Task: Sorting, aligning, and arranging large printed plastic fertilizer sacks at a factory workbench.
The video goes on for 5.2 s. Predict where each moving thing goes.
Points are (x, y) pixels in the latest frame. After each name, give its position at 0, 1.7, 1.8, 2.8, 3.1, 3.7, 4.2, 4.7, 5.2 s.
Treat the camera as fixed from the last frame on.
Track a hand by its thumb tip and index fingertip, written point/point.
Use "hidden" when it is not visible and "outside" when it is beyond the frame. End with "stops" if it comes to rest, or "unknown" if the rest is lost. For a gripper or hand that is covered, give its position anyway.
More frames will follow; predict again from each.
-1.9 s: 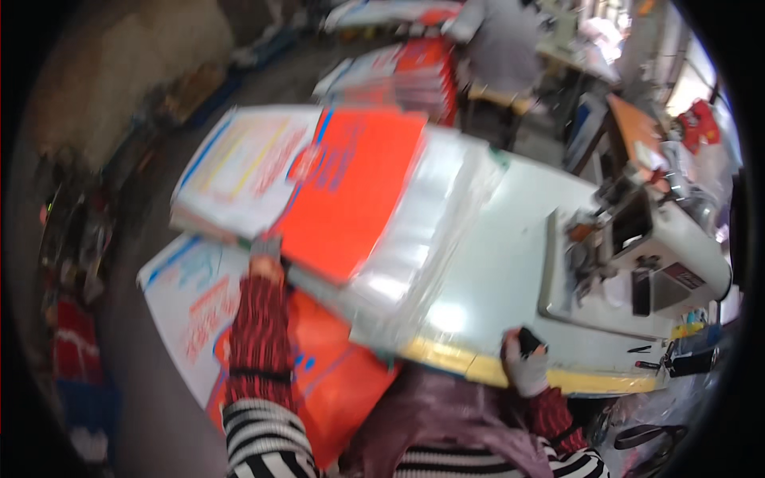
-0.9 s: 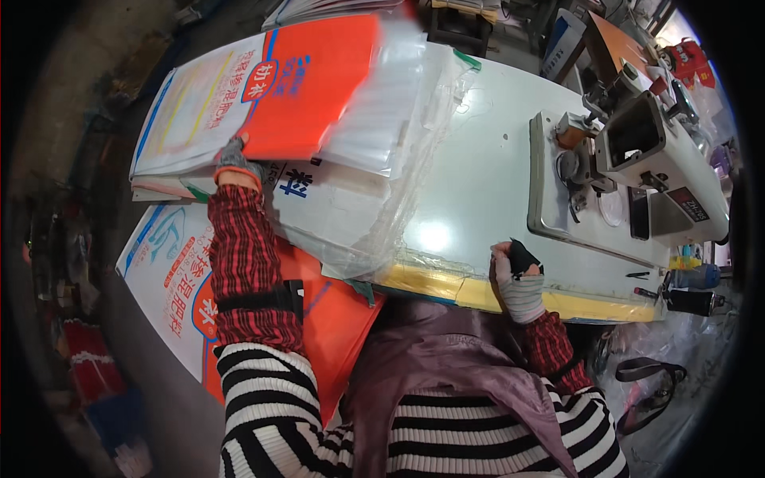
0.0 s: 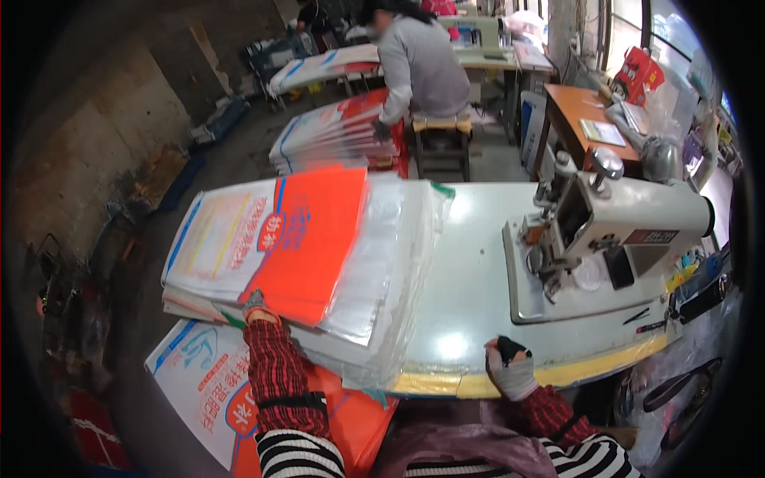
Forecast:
stack of orange and white fertilizer sacks: (281, 245) (345, 282) (347, 277) (345, 272) (336, 274) (353, 285) stops
orange and white fertilizer sack: (273, 239) (339, 276) (342, 270) (343, 265) (332, 267) (343, 272) stops
left hand: (253, 286)/(259, 287) (324, 339)/(328, 344) (326, 339)/(329, 345) (332, 332)/(334, 342) (320, 338)/(308, 347) (594, 327)/(596, 314) (597, 308)/(595, 275) (492, 315)/(484, 316) (382, 311)/(383, 322)
right hand: (497, 349)/(494, 349) (465, 299)/(476, 292) (465, 295)/(476, 287) (491, 349)/(496, 335) (520, 361)/(519, 364) (601, 309)/(606, 279) (602, 294)/(599, 267) (597, 301)/(597, 288) (522, 347)/(521, 362)

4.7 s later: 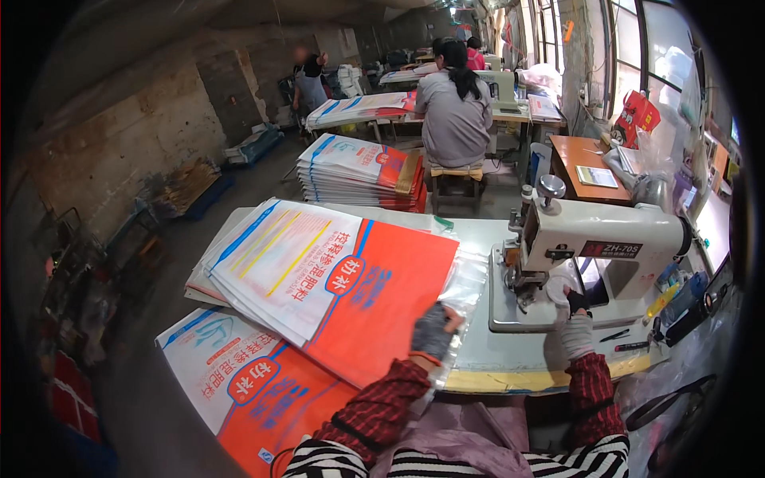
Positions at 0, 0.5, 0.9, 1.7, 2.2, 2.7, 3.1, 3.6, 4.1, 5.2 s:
orange and white fertilizer sack: (341, 281) (341, 281) (341, 281) (340, 285) (336, 300) (333, 328) (335, 325) (325, 336) (324, 352) (306, 332)
left hand: (457, 319)/(451, 320) (367, 311)/(366, 322) (435, 315)/(423, 315) (422, 321)/(414, 323) (373, 303)/(369, 311) (301, 362)/(300, 366) (305, 367)/(302, 370) (301, 428)/(298, 424) (342, 394)/(334, 382) (204, 388)/(214, 405)
right hand: (560, 317)/(560, 307) (484, 348)/(484, 363) (477, 348)/(477, 358) (444, 329)/(442, 334) (454, 344)/(458, 334) (467, 321)/(464, 316) (456, 326)/(451, 316) (440, 292)/(434, 287) (450, 374)/(444, 366) (442, 377)/(431, 366)

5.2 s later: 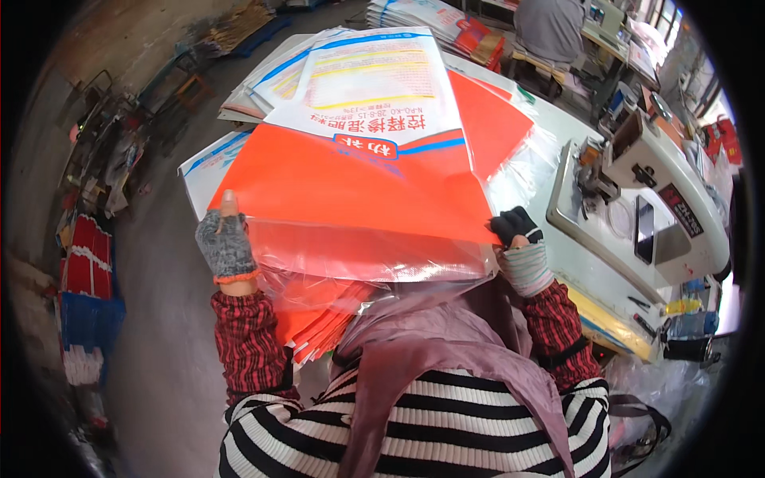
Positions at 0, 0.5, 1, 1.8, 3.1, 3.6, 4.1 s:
orange and white fertilizer sack: (365, 149) (479, 158) (477, 185) (494, 140) (486, 147) (495, 145) (516, 135)
left hand: (228, 190)/(235, 214) (525, 87)/(521, 78) (549, 165)/(542, 164) (505, 222)/(507, 212) (505, 322)/(507, 313) (521, 293)/(516, 290) (583, 235)/(575, 232)
right hand: (501, 244)/(496, 226) (501, 296)/(502, 288) (505, 363)/(508, 359) (547, 251)/(546, 251) (538, 251)/(538, 247) (538, 255)/(548, 243) (542, 246)/(566, 216)

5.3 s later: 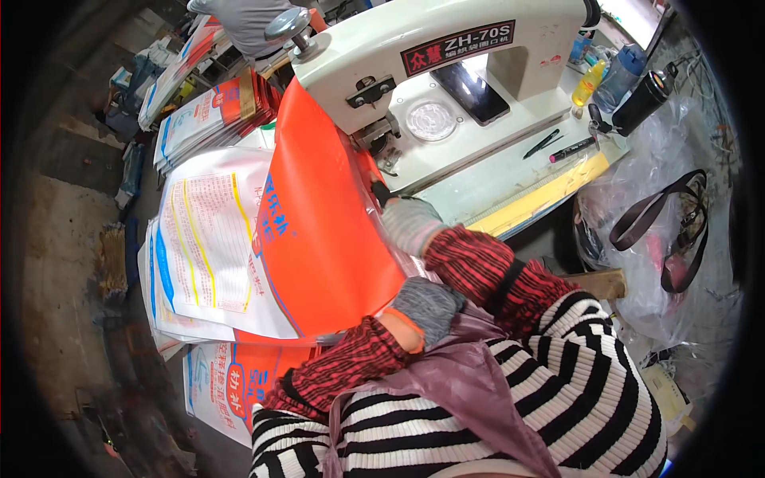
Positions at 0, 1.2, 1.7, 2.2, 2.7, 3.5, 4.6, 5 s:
orange and white fertilizer sack: (281, 239) (283, 244) (284, 241) (274, 256) (285, 253) (286, 217) (225, 213) (220, 270)
left hand: (450, 316)/(447, 309) (347, 216)/(347, 209) (388, 273)/(366, 252) (393, 253)/(382, 245) (400, 253)/(396, 243) (428, 288)/(428, 283) (212, 298)/(216, 287) (201, 324)/(206, 312)
right hand: (391, 223)/(395, 222) (402, 263)/(410, 262) (414, 289)/(417, 272) (415, 292)/(422, 271) (411, 245)/(407, 241) (411, 238)/(424, 232) (367, 204)/(358, 188) (364, 337)/(372, 310)

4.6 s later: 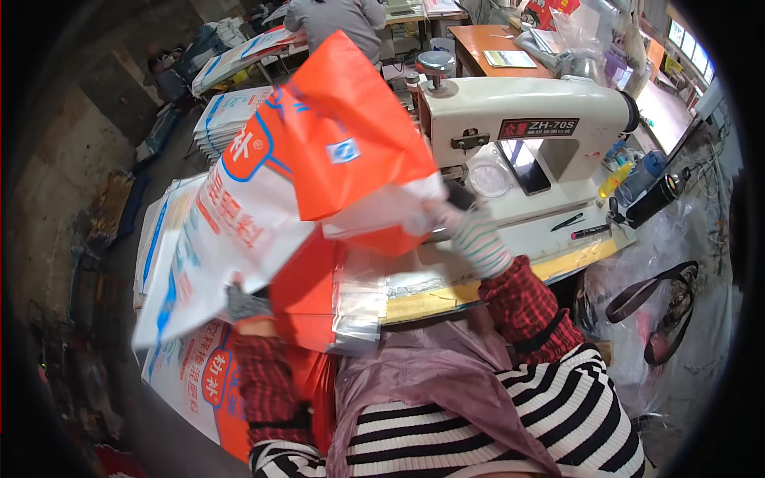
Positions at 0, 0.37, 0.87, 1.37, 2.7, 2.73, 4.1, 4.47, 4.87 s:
orange and white fertilizer sack: (287, 191) (259, 236) (247, 269) (244, 306) (293, 284) (291, 283) (289, 293) (291, 301) (291, 299)
left hand: (227, 272)/(233, 264) (204, 293)/(212, 284) (204, 324)/(208, 327) (205, 370)/(202, 367) (298, 215)/(294, 201) (293, 224)/(284, 205) (319, 431)/(306, 427) (365, 263)/(339, 248) (385, 265)/(354, 241)
right hand: (435, 220)/(429, 205) (398, 336)/(408, 315) (367, 374)/(384, 355) (369, 255)/(365, 236) (444, 309)/(428, 300) (444, 309)/(430, 300) (446, 270)/(440, 269) (459, 309)/(445, 297) (458, 315)/(456, 303)

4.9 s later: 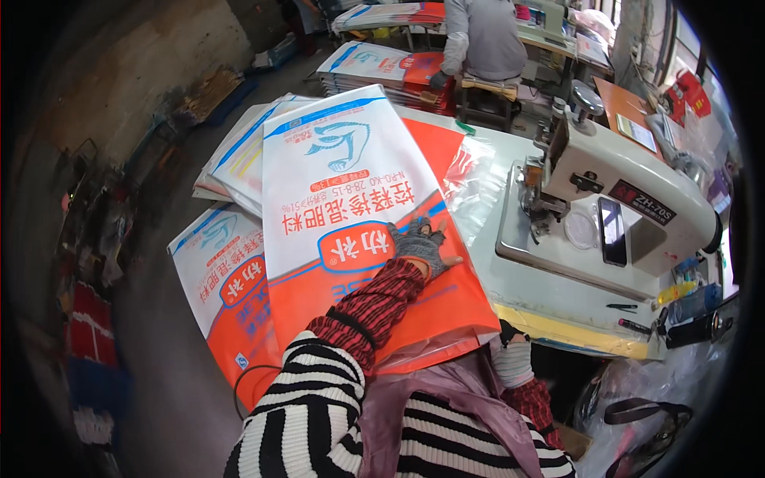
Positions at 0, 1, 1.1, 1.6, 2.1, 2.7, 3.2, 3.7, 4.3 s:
orange and white fertilizer sack: (356, 245) (245, 248) (227, 252) (219, 310) (248, 297) (249, 281) stops
orange and white fertilizer sack: (412, 146) (412, 146) (412, 146) (412, 146) (412, 146) (412, 146) (352, 171) (334, 190) (328, 220)
left hand: (457, 258)/(439, 223) (159, 357)/(149, 340) (138, 363)/(130, 348) (170, 387)/(173, 392) (278, 409)/(275, 411) (430, 211)/(417, 206) (441, 221)/(436, 228) (369, 200)/(359, 212) (296, 260)/(288, 266)
right hand: (493, 337)/(497, 325) (425, 289)/(424, 275) (403, 284)/(401, 268) (343, 311)/(342, 299) (376, 314)/(377, 312) (411, 341)/(413, 344) (460, 219)/(457, 231) (470, 251)/(481, 234) (476, 237)/(493, 225)

